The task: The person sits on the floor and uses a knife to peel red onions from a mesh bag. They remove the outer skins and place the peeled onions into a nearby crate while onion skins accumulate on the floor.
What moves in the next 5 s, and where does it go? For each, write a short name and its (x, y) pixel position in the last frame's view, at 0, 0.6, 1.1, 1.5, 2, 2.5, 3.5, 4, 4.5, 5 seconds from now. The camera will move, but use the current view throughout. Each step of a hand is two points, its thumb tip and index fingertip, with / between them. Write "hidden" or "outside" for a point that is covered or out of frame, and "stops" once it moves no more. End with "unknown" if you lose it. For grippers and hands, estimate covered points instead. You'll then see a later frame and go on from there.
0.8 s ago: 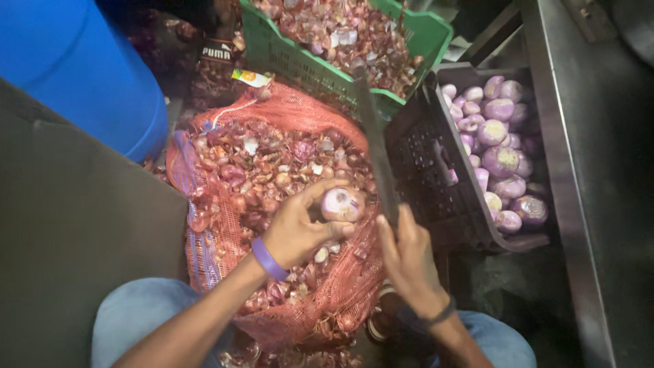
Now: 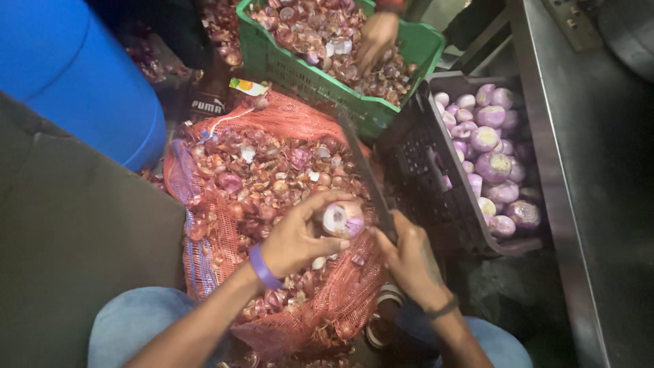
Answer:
red onion: (343, 219) (337, 220) (339, 221) (343, 226) (344, 231) (342, 227) (327, 219) (341, 216) (336, 200) (338, 203)
long knife: (369, 182) (360, 179) (365, 178) (345, 181) (373, 165) (347, 183) (350, 177) (360, 170) (372, 142) (344, 153)
left hand: (348, 245)/(350, 200) (347, 243)/(346, 205) (346, 243)/(345, 203) (341, 242)/(347, 209) (344, 250)/(348, 213) (342, 248)/(341, 203) (336, 241)/(331, 206) (345, 238)/(340, 200) (332, 217)/(339, 180) (324, 212)/(333, 180)
right hand: (373, 227)/(380, 223) (365, 231)/(372, 229) (376, 229)/(382, 228) (368, 225)/(378, 231) (371, 222)/(373, 223) (368, 225)/(380, 232) (356, 236)/(367, 235) (373, 220)/(377, 226) (369, 201)/(373, 202) (362, 201)/(370, 206)

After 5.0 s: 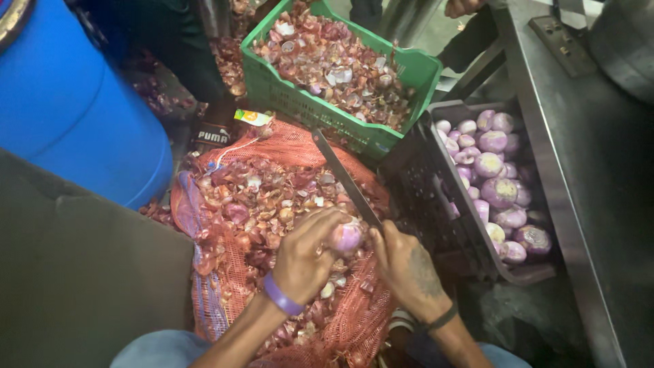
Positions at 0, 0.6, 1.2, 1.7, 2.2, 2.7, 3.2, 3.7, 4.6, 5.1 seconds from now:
red onion: (346, 236) (332, 229) (337, 234) (337, 239) (336, 232) (334, 231) (335, 234) (342, 240) (333, 231) (344, 246)
long knife: (350, 185) (370, 181) (360, 185) (375, 178) (372, 186) (349, 185) (341, 197) (369, 181) (328, 203) (351, 192)
left hand: (332, 245)/(340, 213) (330, 244)/(332, 214) (342, 247)/(336, 219) (342, 251)/(339, 222) (348, 252)/(336, 218) (345, 248)/(332, 218) (349, 248)/(330, 220) (353, 256)/(339, 224) (346, 248)/(338, 214) (351, 268)/(351, 230)
right hand: (370, 233)/(378, 237) (367, 237)/(371, 235) (362, 243)/(366, 240) (368, 237)/(369, 236) (371, 239)/(374, 239) (370, 246)/(372, 252) (368, 251)/(373, 254) (363, 245)/(367, 242) (371, 247)/(376, 244) (369, 246)/(369, 240)

